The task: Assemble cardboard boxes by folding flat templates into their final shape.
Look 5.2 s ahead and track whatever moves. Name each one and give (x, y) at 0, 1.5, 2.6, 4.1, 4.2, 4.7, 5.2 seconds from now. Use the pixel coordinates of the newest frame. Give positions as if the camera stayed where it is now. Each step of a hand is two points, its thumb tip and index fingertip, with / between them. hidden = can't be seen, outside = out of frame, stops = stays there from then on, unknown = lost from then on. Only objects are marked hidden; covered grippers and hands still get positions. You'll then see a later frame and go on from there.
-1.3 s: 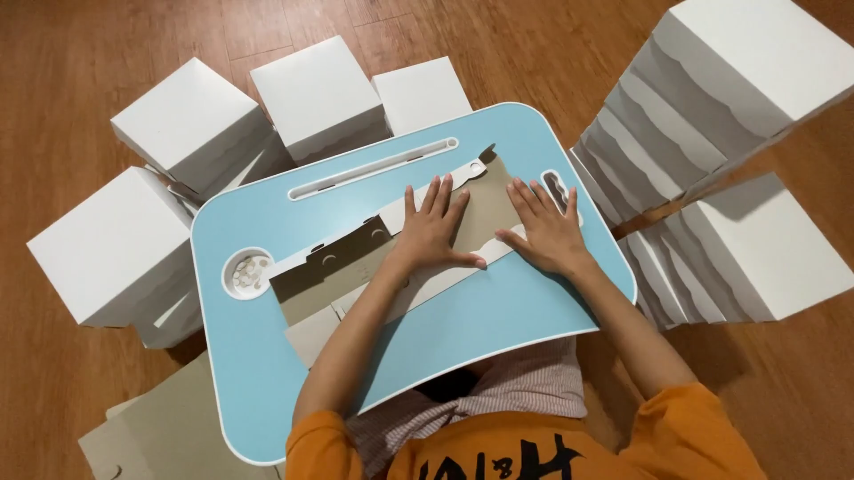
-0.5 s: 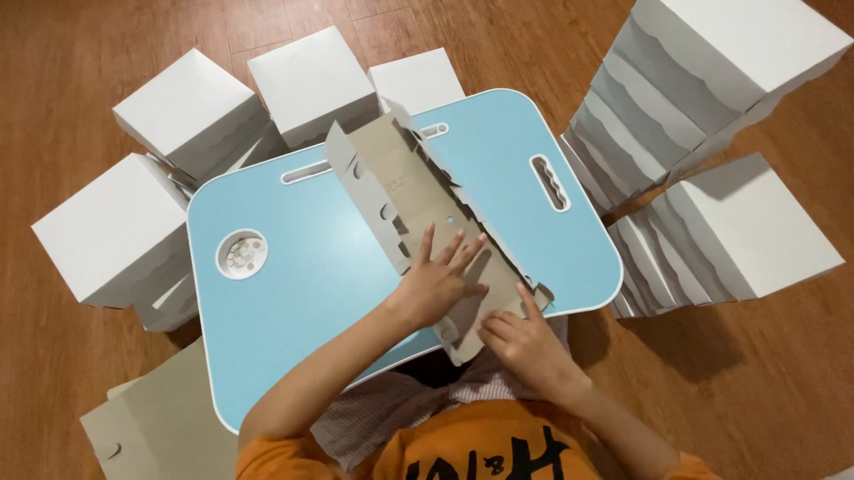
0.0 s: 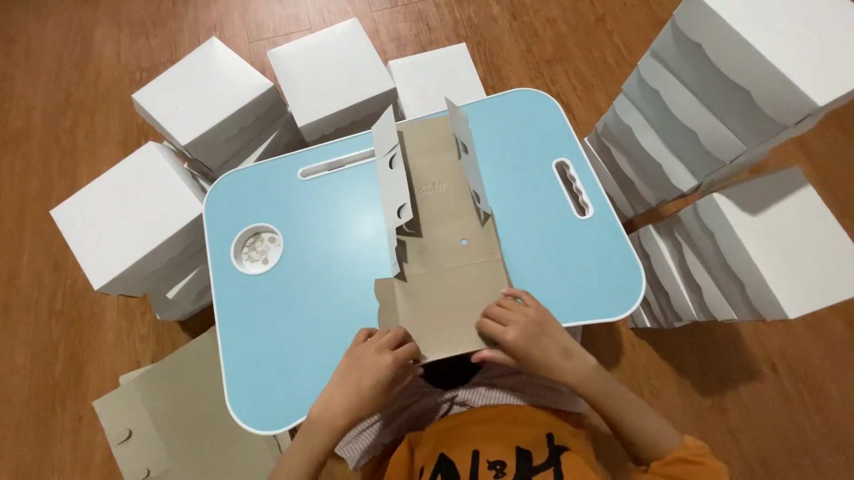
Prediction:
white and brown cardboard box template: (440, 247) (434, 222) (432, 231) (451, 192) (456, 180) (454, 242) (453, 238)
left hand: (416, 366)/(413, 364) (391, 306)/(386, 275) (374, 245)/(384, 237) (424, 328)/(388, 271) (397, 315)/(355, 250) (357, 211)/(349, 206) (381, 239)/(397, 214)
right hand: (471, 359)/(487, 335) (434, 380)/(423, 317) (465, 268)/(457, 213) (487, 237)/(444, 229) (474, 241)/(436, 236) (506, 296)/(465, 285) (487, 324)/(459, 247)

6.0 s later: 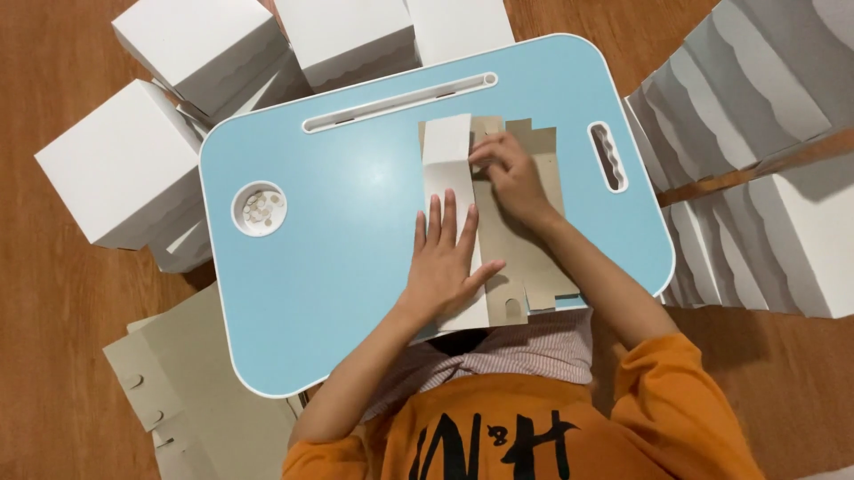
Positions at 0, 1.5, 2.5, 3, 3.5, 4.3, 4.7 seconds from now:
white and brown cardboard box template: (487, 220) (542, 212) (439, 231) (398, 213) (361, 260) (399, 260) (381, 224)
left hand: (505, 264)/(477, 206) (546, 236)/(542, 183) (372, 160)/(418, 94) (241, 185)/(313, 147) (319, 322)/(303, 338) (476, 297)/(474, 291) (475, 232)/(475, 229)
right hand: (488, 166)/(465, 165) (544, 159)/(542, 136) (467, 332)/(394, 319) (471, 279)/(450, 285) (487, 309)/(486, 317) (535, 281)/(542, 248) (515, 205)/(517, 188)

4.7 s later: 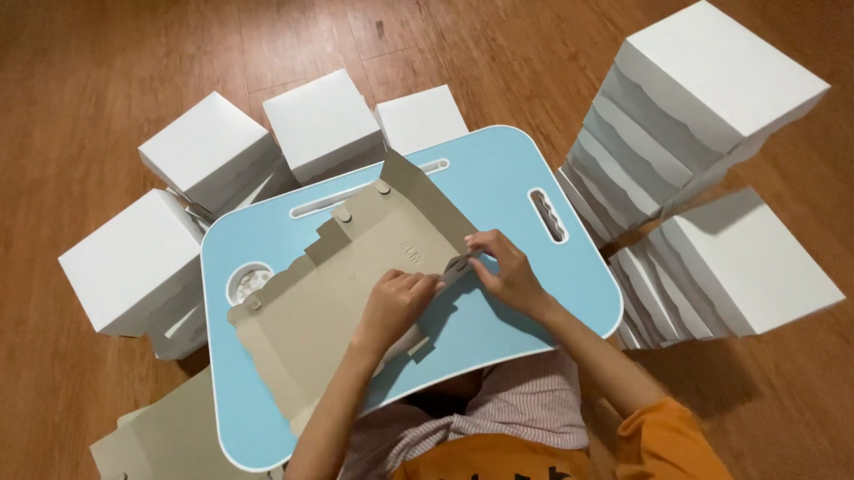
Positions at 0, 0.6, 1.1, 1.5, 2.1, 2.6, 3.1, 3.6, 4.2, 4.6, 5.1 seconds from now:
white and brown cardboard box template: (354, 287) (339, 269) (334, 264) (340, 264) (334, 262) (340, 262) (405, 219) (417, 220) (387, 218) (385, 220) (386, 212)
left hand: (437, 287)/(437, 284) (435, 278)/(428, 278) (436, 252)/(438, 245) (453, 261)/(452, 255) (441, 261)/(443, 264) (447, 274)/(458, 264) (422, 295)/(423, 276) (425, 269)/(430, 265) (416, 239)/(417, 241) (405, 276)/(419, 277) (417, 262)/(429, 238)
right hand: (469, 260)/(467, 245) (438, 265)/(435, 260) (453, 253)/(456, 252) (450, 253)/(459, 266) (446, 255)/(455, 263) (454, 248)/(451, 248) (515, 234)/(500, 223) (454, 254)/(449, 247) (433, 272)/(439, 272) (425, 275)/(433, 278) (419, 272)/(425, 279)

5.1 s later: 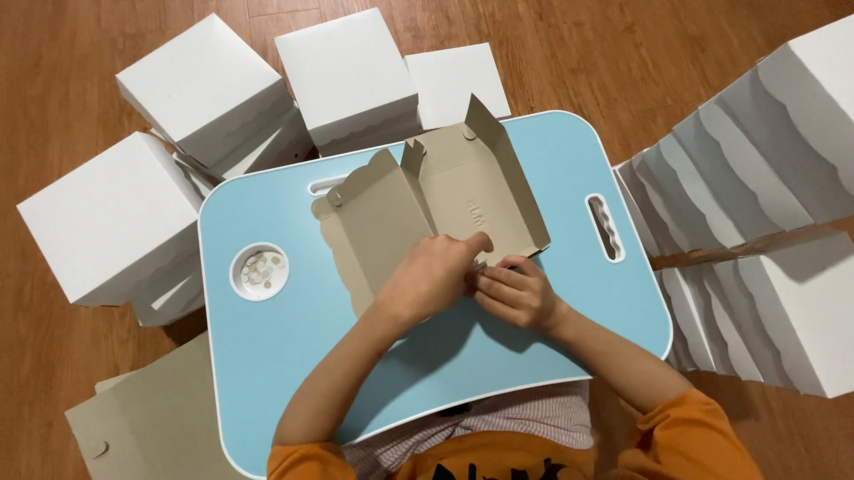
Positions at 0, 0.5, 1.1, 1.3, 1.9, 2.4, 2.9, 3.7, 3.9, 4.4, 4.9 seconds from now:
white and brown cardboard box template: (434, 213) (431, 224) (466, 192) (501, 173) (504, 167) (512, 173) (516, 174) (517, 174) (517, 174) (518, 168) (523, 166)
left hand: (463, 275)/(481, 249) (474, 283)/(499, 257) (489, 323)/(505, 229) (435, 289)/(447, 236) (443, 272)/(451, 269) (466, 266)/(469, 259) (469, 277)/(486, 278) (476, 275)/(486, 272) (469, 271)/(475, 266) stops
right hand: (469, 292)/(472, 297) (481, 273)/(491, 279) (513, 241)/(509, 243) (546, 225)/(537, 218) (481, 263)/(474, 261) (481, 280)/(481, 282) (498, 274)/(501, 283) (495, 271)/(497, 281) (492, 273)/(493, 283) (493, 263)/(493, 265) (493, 256)/(492, 251)

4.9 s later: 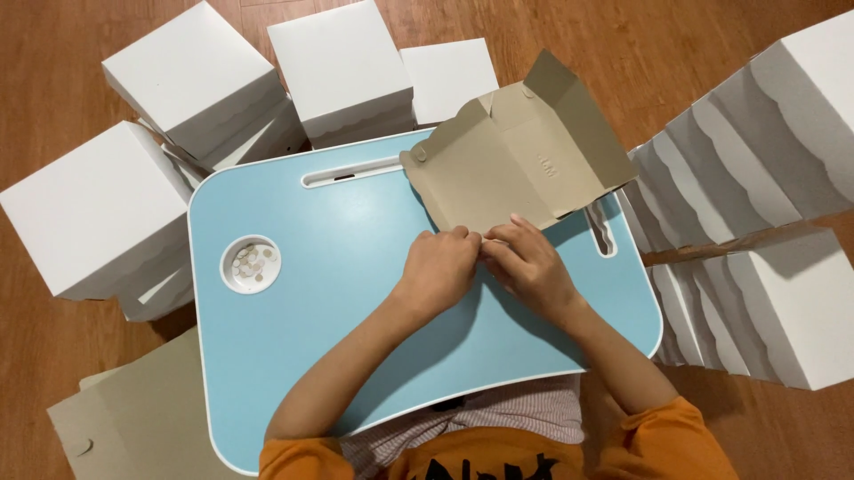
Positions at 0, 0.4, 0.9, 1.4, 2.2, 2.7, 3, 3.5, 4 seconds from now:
white and brown cardboard box template: (516, 160) (514, 165) (438, 173) (437, 232) (397, 232) (390, 240) (401, 241) stops
left hand: (464, 259)/(466, 255) (438, 268)/(455, 242) (367, 250)/(365, 245) (496, 300)/(460, 330) (479, 265)/(498, 263) (493, 270)/(498, 274) (501, 273)/(508, 274) stops
right hand: (485, 249)/(484, 244) (489, 256)/(472, 258) (516, 243)/(516, 246) (491, 279)/(527, 262) (479, 284)/(487, 298) (492, 283)/(497, 309) (509, 276)/(504, 299) (517, 266)/(509, 286) (505, 273)/(499, 287)

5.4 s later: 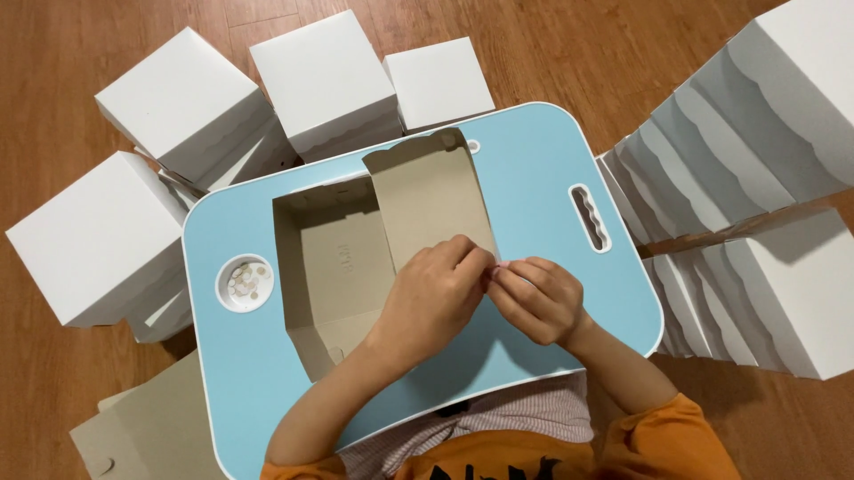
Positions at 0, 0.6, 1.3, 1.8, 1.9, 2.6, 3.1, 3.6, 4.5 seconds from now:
white and brown cardboard box template: (383, 247) (382, 247) (388, 249) (386, 246) (384, 248) (399, 252) (412, 246) (468, 218) (462, 246)
left hand: (476, 270)/(484, 271) (477, 278)/(486, 282) (485, 280)/(501, 271) (480, 277)/(496, 270) (481, 275)/(494, 267) (489, 281)/(509, 270) (493, 291)/(509, 298) (412, 248)/(424, 241) (395, 273)/(387, 232)
right hand: (490, 273)/(488, 285) (492, 281)/(491, 295) (496, 276)/(490, 288) (500, 272)/(496, 283) (501, 273)/(491, 280) (513, 277)/(508, 301) (573, 239)/(571, 225) (565, 240)/(582, 178) (540, 259)/(557, 204)

